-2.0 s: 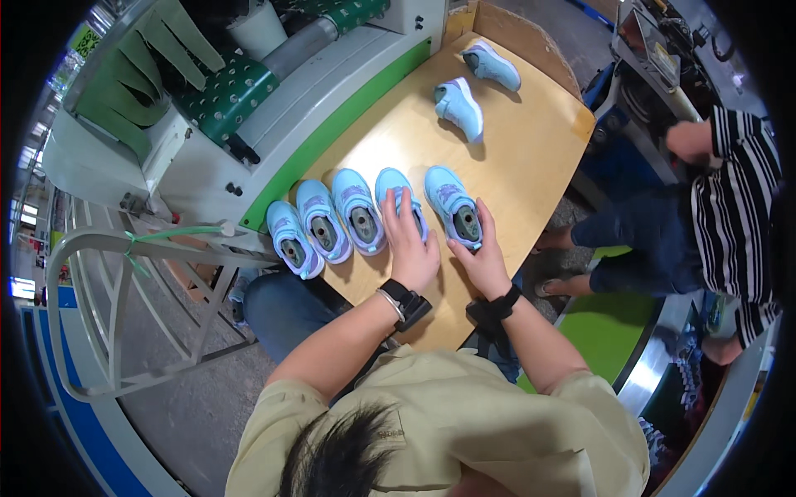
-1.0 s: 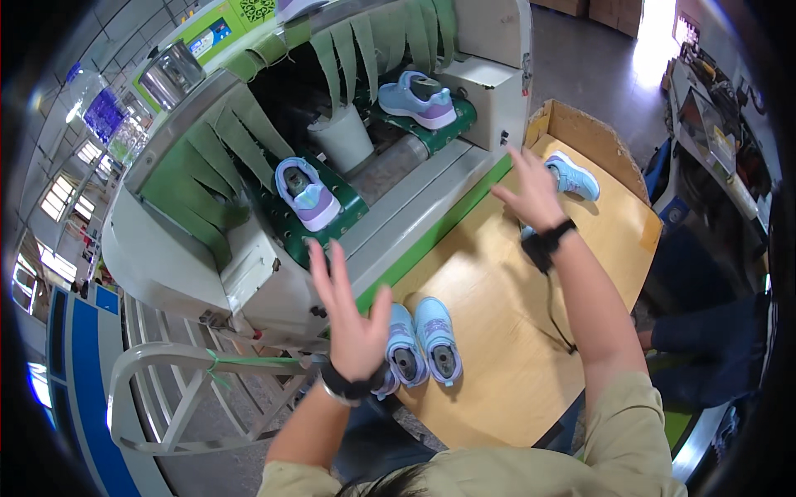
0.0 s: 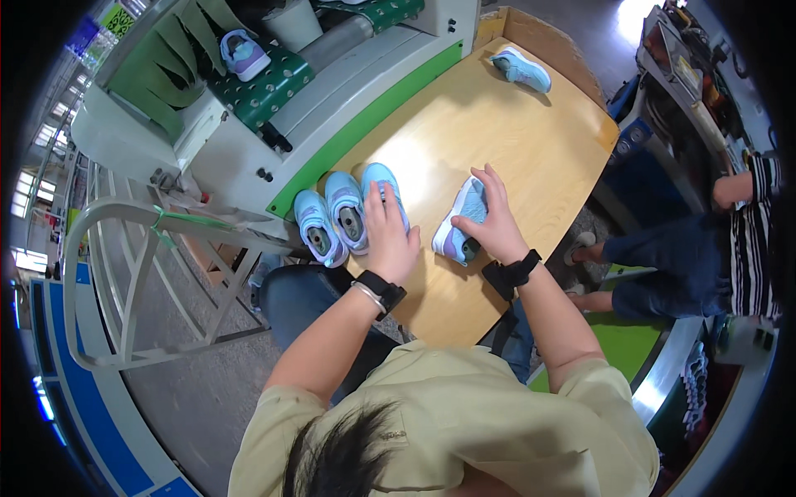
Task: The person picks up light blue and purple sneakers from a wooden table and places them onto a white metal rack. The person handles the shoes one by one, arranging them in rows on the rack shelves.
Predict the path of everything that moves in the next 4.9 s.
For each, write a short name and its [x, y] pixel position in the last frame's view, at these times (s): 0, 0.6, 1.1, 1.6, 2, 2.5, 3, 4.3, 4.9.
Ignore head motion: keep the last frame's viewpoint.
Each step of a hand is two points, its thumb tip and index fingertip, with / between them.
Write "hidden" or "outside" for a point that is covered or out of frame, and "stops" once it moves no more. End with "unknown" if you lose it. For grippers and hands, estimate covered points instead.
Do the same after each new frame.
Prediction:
light blue and purple sneaker: [383, 194] [387, 206] [360, 153] [246, 60] [240, 57] [240, 57] [240, 57] hidden hidden
light blue and purple sneaker: [461, 220] [455, 211] [447, 204] outside outside stops
light blue and purple sneaker: hidden hidden [481, 114] [481, 114] [481, 114] [488, 192] [445, 205] [401, 185] [401, 185]
light blue and purple sneaker: hidden hidden hidden hidden hidden hidden hidden [489, 131] [461, 171]
left hand: [413, 228]/[384, 185] [417, 230]/[373, 194] [367, 171]/[345, 129] [269, 67]/[233, 63] [350, 230]/[328, 189] [360, 225]/[333, 192] [361, 221]/[334, 193] [330, 224]/[319, 218] [313, 224]/[316, 216]
right hand: [456, 221]/[475, 170] [446, 235]/[474, 206] [450, 239]/[470, 197] [379, 3]/outside [421, 95]/[447, 59] [504, 201]/[496, 173] [433, 226]/[460, 186] [513, 102]/[495, 120] [466, 174]/[499, 166]

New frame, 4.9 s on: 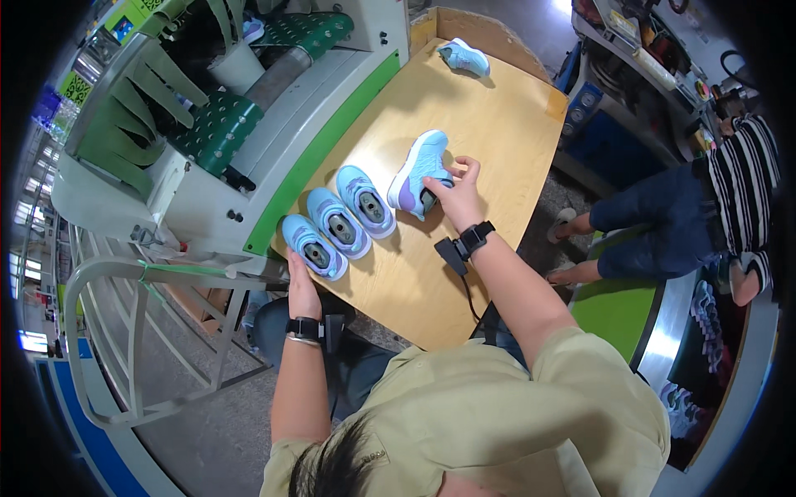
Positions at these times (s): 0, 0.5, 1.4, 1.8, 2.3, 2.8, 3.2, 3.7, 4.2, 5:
light blue and purple sneaker: [419, 174] [426, 182] [435, 283] [382, 319] [202, 348] [175, 302] [169, 301] stops
light blue and purple sneaker: [258, 324] [258, 324] [258, 324] [258, 324] [258, 324] [258, 324] [263, 316] [275, 355] [197, 314] [180, 315]
left hand: [290, 254]/[292, 246] [327, 289]/[302, 267] [418, 327]/[397, 279] [384, 347]/[364, 311] [224, 369]/[192, 359] [174, 325]/[160, 318] [273, 332]/[245, 327] [287, 379]/[263, 369] [198, 344]/[172, 319] [346, 350]/[319, 316]
right hand: [425, 176]/[456, 161] [468, 190]/[469, 177] [452, 298]/[444, 259] [457, 269]/[450, 241] [444, 287]/[425, 261] [444, 294]/[426, 265] [448, 292]/[427, 264] [449, 292]/[428, 264] [444, 293]/[424, 264] [437, 261]/[430, 243]

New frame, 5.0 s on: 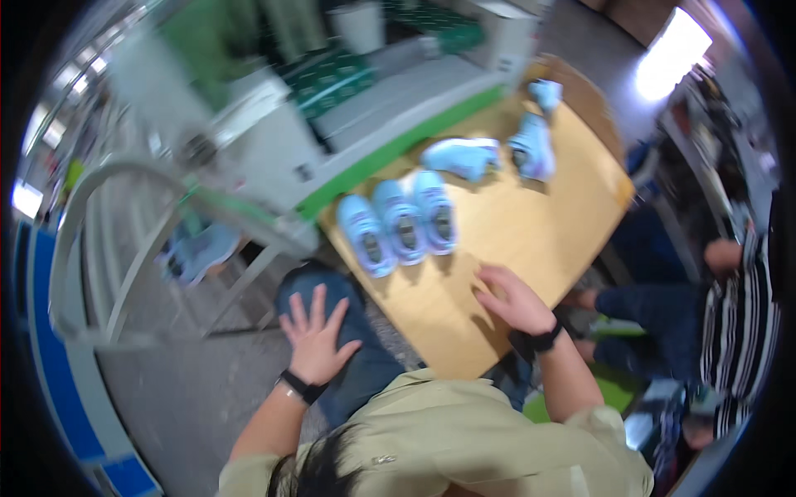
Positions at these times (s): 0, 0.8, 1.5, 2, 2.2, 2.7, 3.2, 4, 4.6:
light blue and purple sneaker: [532, 148] [549, 184] [396, 250] [228, 278] [216, 265] stops
light blue and purple sneaker: hidden hidden hidden hidden hidden [609, 179] [558, 158] [480, 232] [480, 232]
left hand: [357, 346]/[343, 303] [347, 350]/[334, 305] [439, 316]/[356, 258] [227, 313]/[205, 271] [209, 295]/[185, 263] [340, 339]/[324, 295] [345, 346]/[330, 302] [341, 345]/[331, 301] [341, 347]/[325, 304]
right hand: [482, 296]/[480, 276] [545, 204]/[561, 190] [439, 342]/[442, 287] [478, 300]/[477, 280] [476, 305]/[476, 285] [470, 293]/[468, 279] [552, 166]/[580, 150] [533, 189]/[535, 173] [539, 111]/[554, 114]

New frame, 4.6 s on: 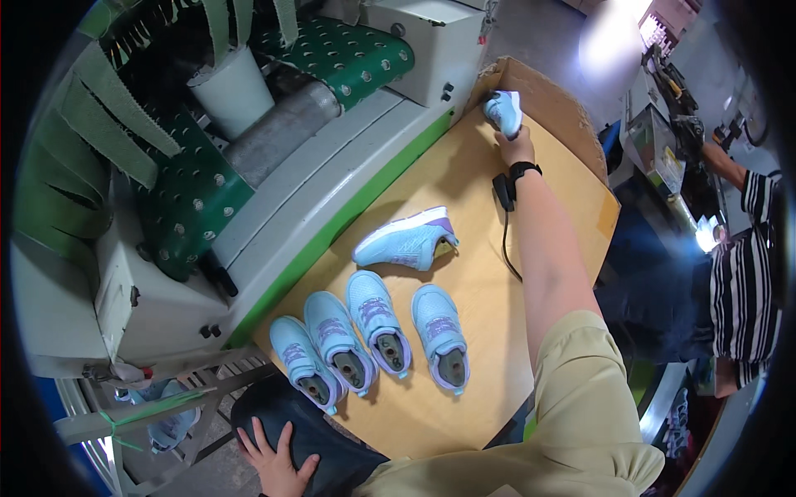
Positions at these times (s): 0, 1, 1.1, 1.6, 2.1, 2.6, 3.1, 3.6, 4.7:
light blue and purple sneaker: [504, 113] [532, 329] [530, 331] [476, 348] stops
light blue and purple sneaker: [378, 323] [378, 323] [378, 323] [378, 323] [378, 323] [378, 323] [378, 323] [375, 312] [123, 175]
light blue and purple sneaker: [405, 241] [405, 241] [405, 241] [405, 241] [492, 259] [518, 351] [515, 346] [518, 346] [325, 14]
left hand: [316, 458]/[287, 423] [311, 456]/[285, 424] [313, 453]/[288, 421] [318, 454]/[291, 421] [316, 457]/[289, 423] [327, 441]/[306, 406] [393, 333]/[360, 291] [403, 329]/[382, 290] [379, 357]/[323, 312]
right hand: [494, 129]/[512, 128] [548, 326]/[549, 301] [519, 340]/[544, 301] [464, 264]/[454, 204] [504, 273]/[509, 235] [511, 392]/[531, 338] [499, 374]/[535, 330] [503, 371]/[538, 330] [358, 39]/outside

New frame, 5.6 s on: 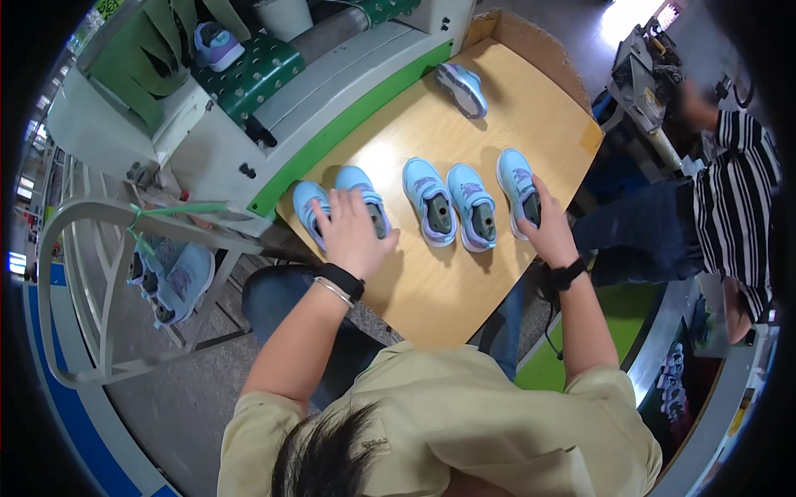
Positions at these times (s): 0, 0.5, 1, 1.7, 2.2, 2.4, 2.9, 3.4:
light blue and purple sneaker: [362, 199] [360, 183] [233, 64] [220, 49] stops
light blue and purple sneaker: [428, 200] [421, 210] [417, 101] outside stops
light blue and purple sneaker: [519, 191] [522, 183] [522, 183] [522, 183] [524, 190] [407, 235] [244, 386] [152, 381]
left hand: [390, 232]/[354, 190] [371, 199]/[329, 163] [245, 50]/[194, 55] [349, 226]/[344, 202] [407, 268]/[365, 219] [433, 307]/[360, 237] [265, 415]/[236, 370] [153, 381]/[134, 375]
right hand: [526, 216]/[539, 176] [426, 239]/[437, 198] [422, 127]/[458, 68] [533, 174]/[542, 139] [531, 212]/[560, 180] [447, 276]/[468, 215] [383, 306]/[360, 285] [412, 302]/[390, 278]

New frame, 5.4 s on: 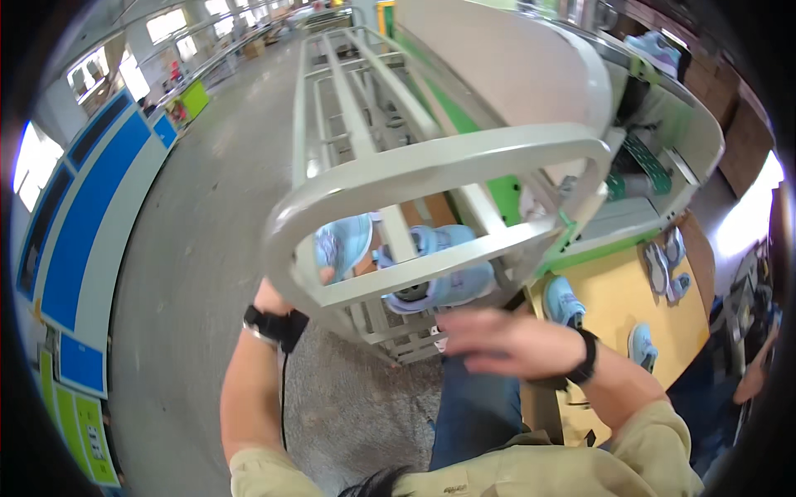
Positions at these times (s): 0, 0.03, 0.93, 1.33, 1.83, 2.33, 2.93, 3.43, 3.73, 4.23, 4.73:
light blue and purple sneaker: [563, 303] [563, 303] [563, 303] [563, 303] [563, 303] [583, 349] [616, 170] [589, 140] stops
light blue and purple sneaker: [642, 347] [642, 347] [642, 347] [642, 347] [637, 355] [619, 357] [688, 186] [657, 158] hidden hidden hidden
light blue and purple sneaker: [655, 268] [655, 268] [665, 273] [610, 290] [610, 290] [610, 290] [610, 290] [610, 290] [606, 285] [596, 325] [596, 325]
light blue and purple sneaker: [679, 287] [679, 287] [679, 287] [679, 287] [679, 287] [679, 287] [679, 287] [682, 293] [643, 346] [621, 362] [614, 351]
left hand: [330, 274]/[316, 233] [333, 260]/[321, 221] [265, 282]/[258, 273] [368, 385]/[365, 379] [561, 337]/[549, 294] [576, 380]/[581, 339] [635, 193]/[602, 141] [602, 306]/[630, 262] [598, 310]/[587, 283] [586, 350]/[572, 323] [586, 364]/[577, 332]
right hand: [471, 352]/[450, 335] [492, 386]/[469, 371] [666, 299]/[674, 297] [643, 326]/[645, 308] [619, 382]/[648, 359] [604, 380]/[628, 358] [686, 202]/[695, 182] [679, 290]/[691, 284] [640, 370]/[650, 344] [616, 383]/[634, 358] [630, 366]/[632, 350]

